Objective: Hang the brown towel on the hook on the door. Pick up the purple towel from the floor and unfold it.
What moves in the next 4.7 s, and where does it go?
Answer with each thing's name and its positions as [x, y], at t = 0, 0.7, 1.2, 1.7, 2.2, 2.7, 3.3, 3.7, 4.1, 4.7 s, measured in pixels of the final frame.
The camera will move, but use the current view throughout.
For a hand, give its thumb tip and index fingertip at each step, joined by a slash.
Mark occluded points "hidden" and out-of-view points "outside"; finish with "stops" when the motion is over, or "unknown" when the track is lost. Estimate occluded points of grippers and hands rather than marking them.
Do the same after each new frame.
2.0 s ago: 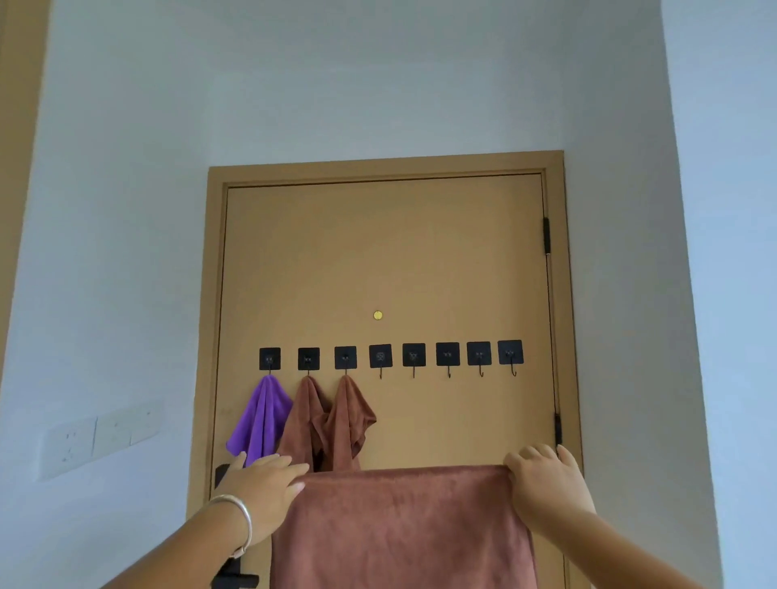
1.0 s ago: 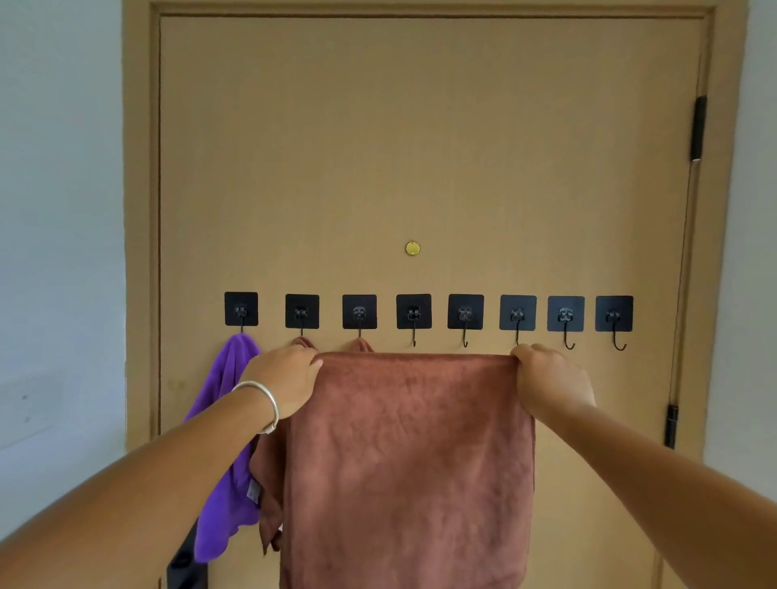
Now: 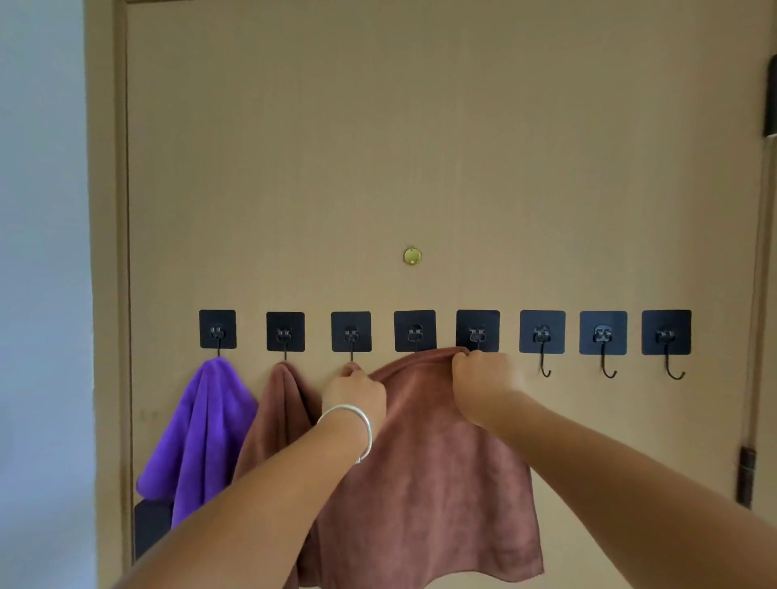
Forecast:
brown towel: [427, 474] [414, 497] [422, 520] [422, 520] hidden hidden hidden hidden hidden hidden
left hand: [359, 389]/[365, 385] [390, 433]/[396, 433] [469, 388]/[479, 359] [631, 386]/[658, 354] outside unknown
right hand: [473, 374]/[466, 365] [442, 453]/[441, 427] [550, 412]/[542, 398] [763, 418]/[750, 397] unknown

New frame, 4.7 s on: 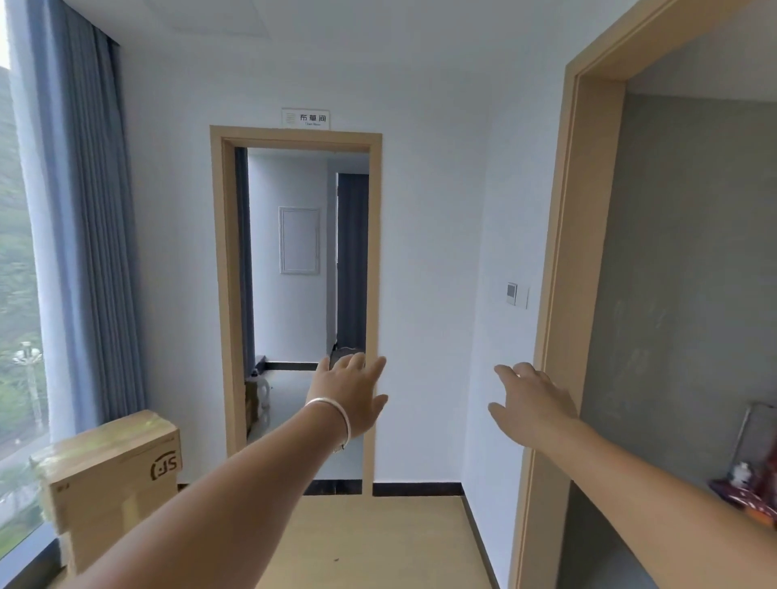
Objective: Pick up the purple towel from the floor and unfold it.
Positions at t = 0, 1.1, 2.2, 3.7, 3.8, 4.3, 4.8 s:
left hand: [387, 392]/[381, 352] [436, 336]/[430, 318] [364, 313]/[355, 302] [131, 439]/[103, 439] [130, 463]/[102, 467] [154, 578]/outside outside
right hand: [493, 395]/[498, 362] [491, 337]/[491, 322] [396, 308]/[391, 302] [170, 409]/[150, 405] [168, 431]/[146, 430] [176, 528]/[158, 533] outside

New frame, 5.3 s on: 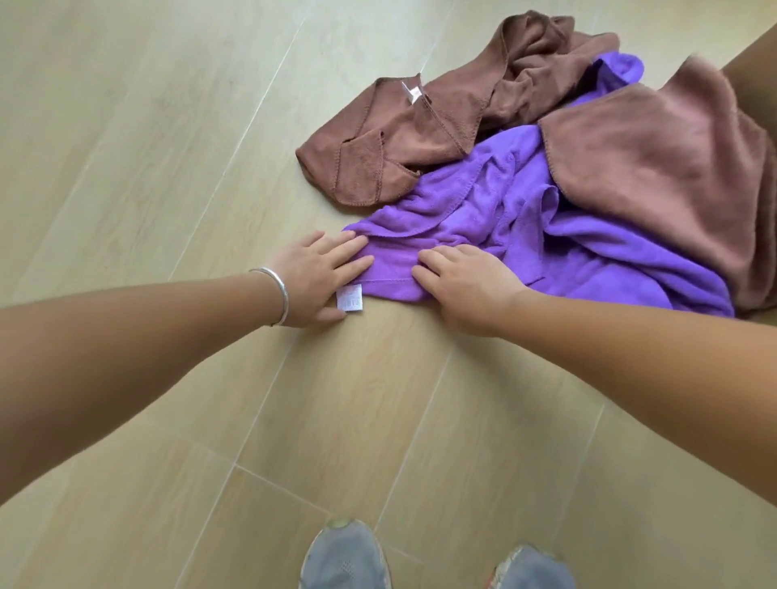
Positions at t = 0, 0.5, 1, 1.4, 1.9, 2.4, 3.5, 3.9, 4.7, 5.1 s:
purple towel: [447, 219] [440, 205] [423, 134] hidden hidden hidden [53, 456] [45, 448] outside hidden
left hand: [348, 310]/[371, 251] [336, 283]/[353, 235] [285, 135]/[324, 116] unknown
right hand: [438, 289]/[421, 274] [448, 265]/[452, 257] [559, 104]/[545, 89] unknown

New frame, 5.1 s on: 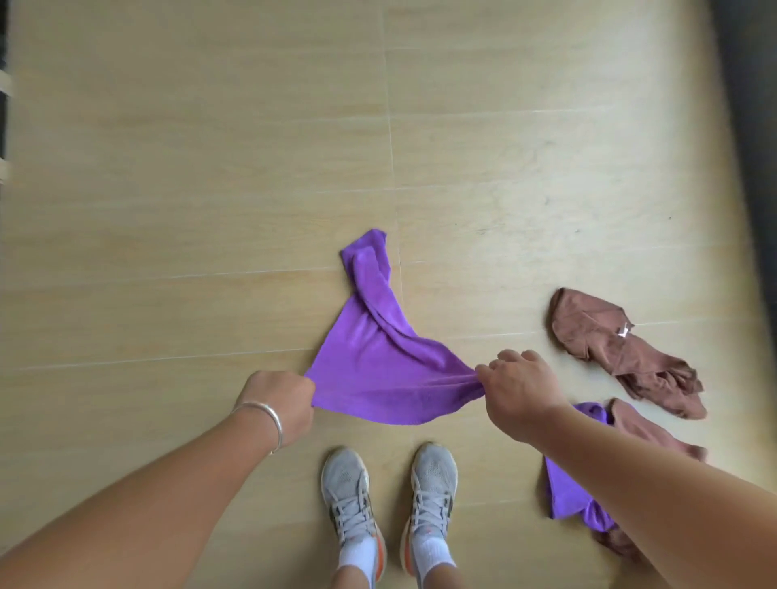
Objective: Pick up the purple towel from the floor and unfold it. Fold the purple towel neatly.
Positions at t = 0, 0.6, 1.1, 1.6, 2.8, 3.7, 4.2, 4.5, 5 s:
purple towel: [379, 346] [309, 52] [342, 141] [374, 352] [378, 309] [374, 277] [375, 274] [379, 287] [388, 242]
left hand: [302, 397]/[301, 397] outside [123, 229]/[190, 174] [268, 441]/[292, 405] [354, 328]/[351, 303] [341, 333]/[336, 310] [332, 320]/[324, 312] [308, 320]/[309, 298] [185, 182]/[209, 122]
right hand: [492, 380]/[483, 379] outside [593, 204]/[553, 172] [493, 436]/[472, 412] [408, 321]/[412, 296] [419, 334]/[415, 307] [424, 321]/[421, 306] [446, 304]/[443, 282] [584, 163]/[561, 107]

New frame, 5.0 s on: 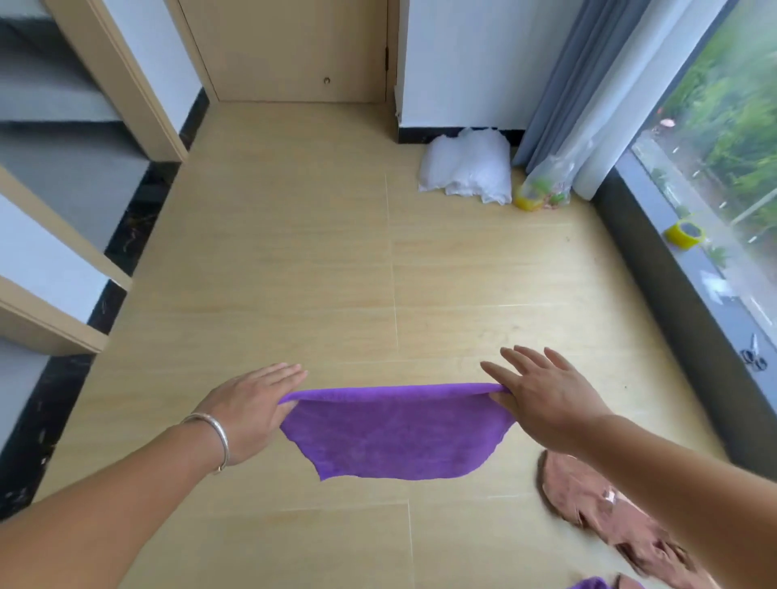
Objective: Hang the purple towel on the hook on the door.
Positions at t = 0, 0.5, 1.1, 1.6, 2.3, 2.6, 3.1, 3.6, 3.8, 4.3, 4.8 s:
purple towel: [396, 431] outside hidden hidden hidden hidden hidden outside outside outside outside
left hand: [293, 392]/[306, 360] outside unknown
right hand: [492, 388]/[482, 355] outside unknown

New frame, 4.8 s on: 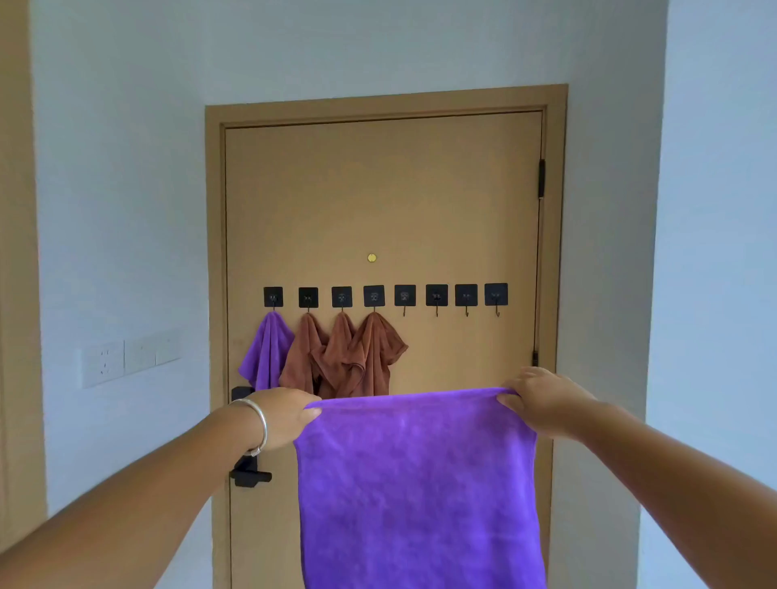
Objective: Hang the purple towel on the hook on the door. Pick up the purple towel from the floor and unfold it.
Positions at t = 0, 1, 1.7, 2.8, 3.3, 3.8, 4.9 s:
purple towel: [419, 494] [401, 362] [400, 333] [403, 333] [403, 333] [403, 333] hidden
left hand: [321, 405]/[313, 421] [348, 326]/[360, 307] [358, 311]/[379, 296] [396, 316]/[398, 316] [469, 320]/[471, 294] [523, 330]/[527, 300] unknown
right hand: [497, 389]/[501, 397] [459, 319]/[458, 320] [438, 309]/[424, 300] [433, 334]/[429, 326] [515, 325]/[510, 301] [574, 341]/[572, 309] unknown

